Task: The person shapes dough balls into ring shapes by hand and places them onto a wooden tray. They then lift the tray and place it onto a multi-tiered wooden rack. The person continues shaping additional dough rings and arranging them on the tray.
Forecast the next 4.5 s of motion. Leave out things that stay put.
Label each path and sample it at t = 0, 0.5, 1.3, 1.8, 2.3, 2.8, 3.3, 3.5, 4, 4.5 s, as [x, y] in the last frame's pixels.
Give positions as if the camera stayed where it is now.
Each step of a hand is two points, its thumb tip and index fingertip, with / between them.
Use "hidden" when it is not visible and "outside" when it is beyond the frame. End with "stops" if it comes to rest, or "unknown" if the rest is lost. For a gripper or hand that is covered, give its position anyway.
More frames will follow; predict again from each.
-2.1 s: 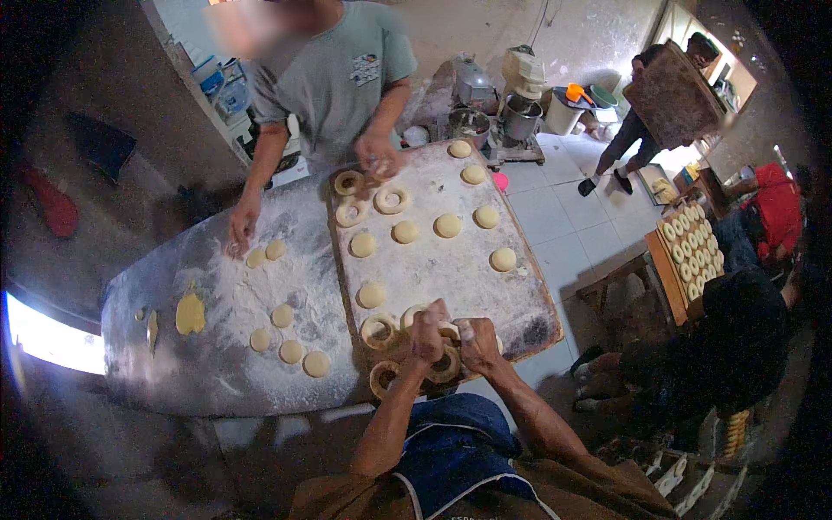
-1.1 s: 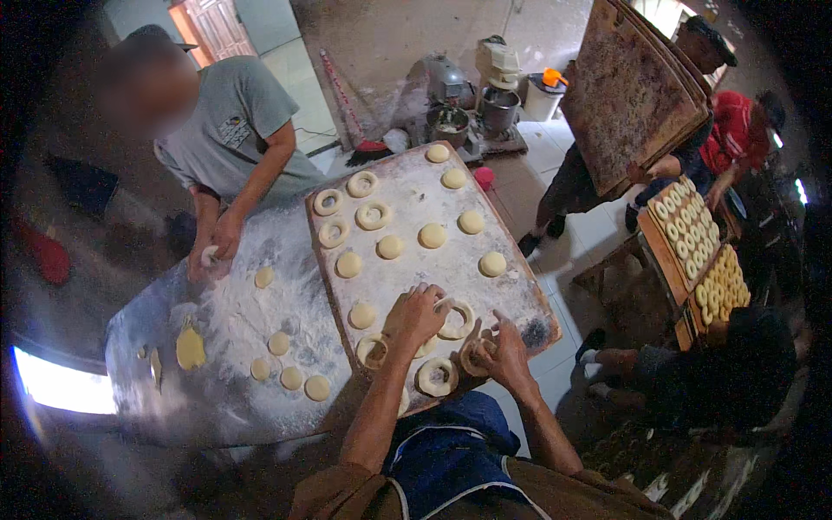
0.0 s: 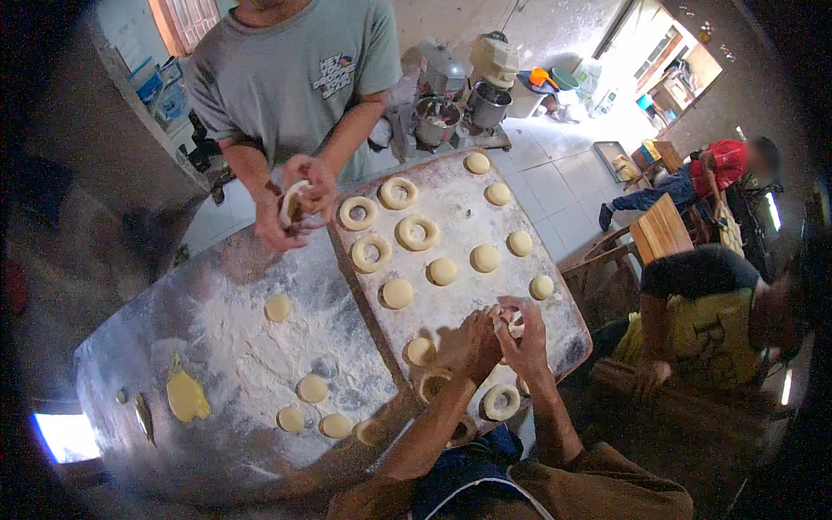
pale dough ring: [511, 322] [514, 317] [517, 320] [510, 343] stops
pale dough piece: [420, 351] [420, 351] [420, 351] [406, 363] [361, 384] [409, 393] [454, 393] [486, 394] [540, 381] [554, 375]
left hand: [506, 332]/[505, 312] [506, 328]/[504, 315] [502, 337]/[501, 321] [324, 375]/[319, 367] [359, 394]/[348, 386] [401, 398]/[384, 374] [419, 387]/[431, 383] [468, 383]/[471, 384] [536, 368]/[523, 370] [551, 368]/[542, 357]
right hand: [504, 323]/[506, 305] [507, 310]/[508, 296] [507, 319]/[510, 304] [411, 370]/[412, 356] [370, 386]/[372, 363] [409, 383]/[395, 367] [469, 386]/[462, 389] [491, 393]/[483, 396] [549, 379]/[538, 382] [578, 373]/[561, 378]

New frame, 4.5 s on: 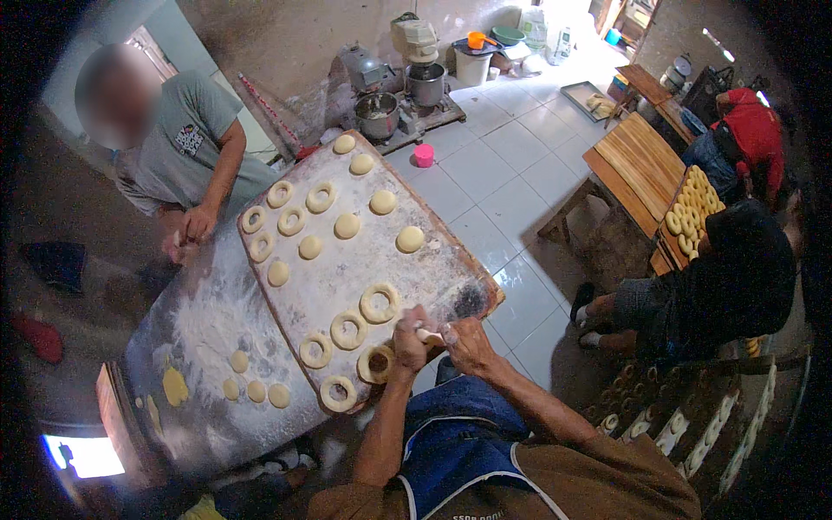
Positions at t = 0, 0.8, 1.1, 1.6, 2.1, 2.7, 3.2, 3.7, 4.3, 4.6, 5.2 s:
pale dough piece: [433, 334] [451, 313] [460, 302] stops
pale dough piece: [278, 395] [278, 395] [278, 395] [278, 395] [290, 390] [260, 389] [259, 389] [265, 379] [328, 336] [397, 306] [431, 278]
left hand: [436, 328]/[428, 316] [442, 301]/[434, 294] [459, 294]/[451, 286] [319, 376]/[309, 366] [289, 390]/[279, 386] [265, 392]/[256, 381] [250, 389]/[251, 376] [239, 365]/[249, 350] [305, 321]/[314, 305] [388, 280]/[383, 270] [402, 277]/[397, 266]
right hand: [439, 328]/[443, 337] [467, 319]/[476, 294] [475, 301]/[483, 285] [477, 302]/[484, 283] [325, 374]/[317, 354] [269, 391]/[260, 353] [261, 372]/[273, 370] [267, 357]/[274, 369] [323, 332]/[346, 342] [391, 296]/[406, 312] [437, 280]/[442, 273]

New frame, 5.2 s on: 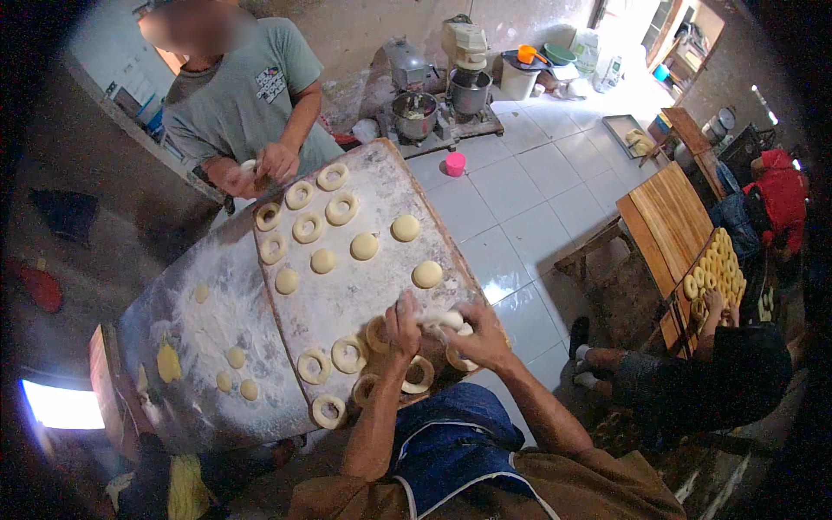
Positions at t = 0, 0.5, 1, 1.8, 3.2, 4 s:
pale dough piece: [428, 274] [428, 274] [380, 292] [264, 386] [307, 354] [368, 324]
left hand: [413, 310]/[409, 298] [431, 303]/[421, 292] [275, 408]/[270, 406] [261, 391]/[257, 386] [295, 344]/[308, 333] [362, 317]/[355, 308]
right hand: [448, 323]/[454, 315] [438, 282]/[427, 257] [377, 305]/[371, 288] [275, 380]/[270, 366] [293, 347]/[316, 361] [350, 317]/[363, 326]

